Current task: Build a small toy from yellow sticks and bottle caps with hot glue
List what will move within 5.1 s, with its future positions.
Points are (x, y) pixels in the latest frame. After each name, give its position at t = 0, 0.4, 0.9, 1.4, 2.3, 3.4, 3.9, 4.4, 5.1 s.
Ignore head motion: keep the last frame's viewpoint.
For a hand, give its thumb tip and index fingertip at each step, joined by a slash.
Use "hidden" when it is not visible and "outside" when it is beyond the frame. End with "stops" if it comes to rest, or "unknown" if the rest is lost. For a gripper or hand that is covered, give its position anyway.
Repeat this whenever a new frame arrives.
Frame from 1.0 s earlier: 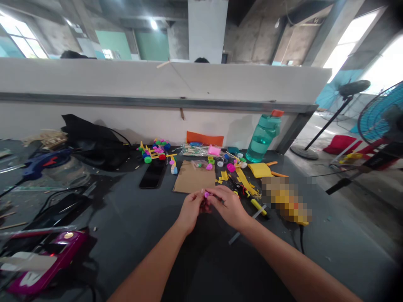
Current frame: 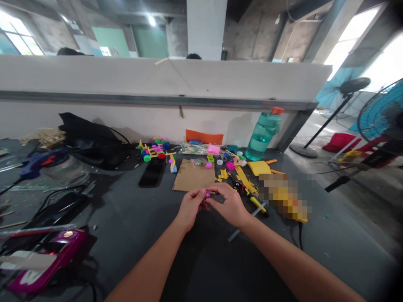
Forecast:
left hand: (206, 190)/(209, 196) (208, 192)/(210, 196) (208, 192)/(210, 197) (193, 182)/(209, 183) (188, 183)/(209, 180) stops
right hand: (208, 198)/(205, 192) (210, 197)/(207, 191) (209, 199)/(204, 189) (205, 210)/(194, 196) (193, 229)/(197, 191) (191, 233)/(195, 195) (188, 249)/(190, 203) (191, 234)/(197, 196) (200, 213)/(194, 197)

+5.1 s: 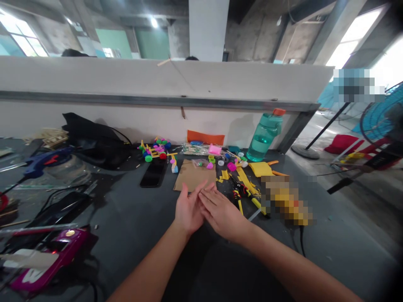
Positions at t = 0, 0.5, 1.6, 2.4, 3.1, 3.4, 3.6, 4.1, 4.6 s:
small pink clay lump: hidden (212, 192) (209, 195) (210, 195) (200, 203) (198, 205) (195, 207) hidden hidden
left hand: (187, 183)/(207, 181) (206, 189)/(213, 191) (208, 190)/(212, 199) (207, 189)/(214, 198) (184, 182)/(201, 179) (189, 184)/(208, 181) (186, 183)/(206, 179) (193, 185)/(214, 181) (191, 183)/(213, 180)
right hand: (201, 214)/(195, 198) (211, 197)/(206, 187) (209, 198)/(206, 191) (211, 195)/(208, 195) (195, 227)/(195, 196) (192, 236)/(195, 196) (191, 244)/(193, 199) (186, 259)/(188, 203) (188, 251)/(191, 199)

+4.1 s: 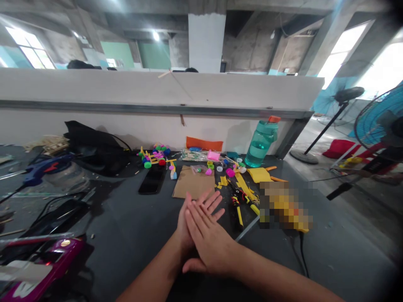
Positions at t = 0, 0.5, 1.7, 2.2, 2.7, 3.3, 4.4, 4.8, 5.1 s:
small pink clay lump: hidden hidden hidden hidden (198, 212) (208, 203) (207, 205) (208, 204) (209, 201)
left hand: (192, 192)/(213, 188) (190, 190)/(212, 187) (196, 193)/(215, 190) (199, 195)/(219, 193) (184, 188)/(202, 185) (207, 199)/(210, 204) stops
right hand: (184, 270)/(187, 211) (186, 261)/(189, 207) (183, 263)/(185, 209) (187, 249)/(191, 202) (198, 223)/(192, 209) (208, 206)/(205, 198) (206, 208)/(204, 201) (207, 208)/(204, 200) (209, 204)/(205, 199)

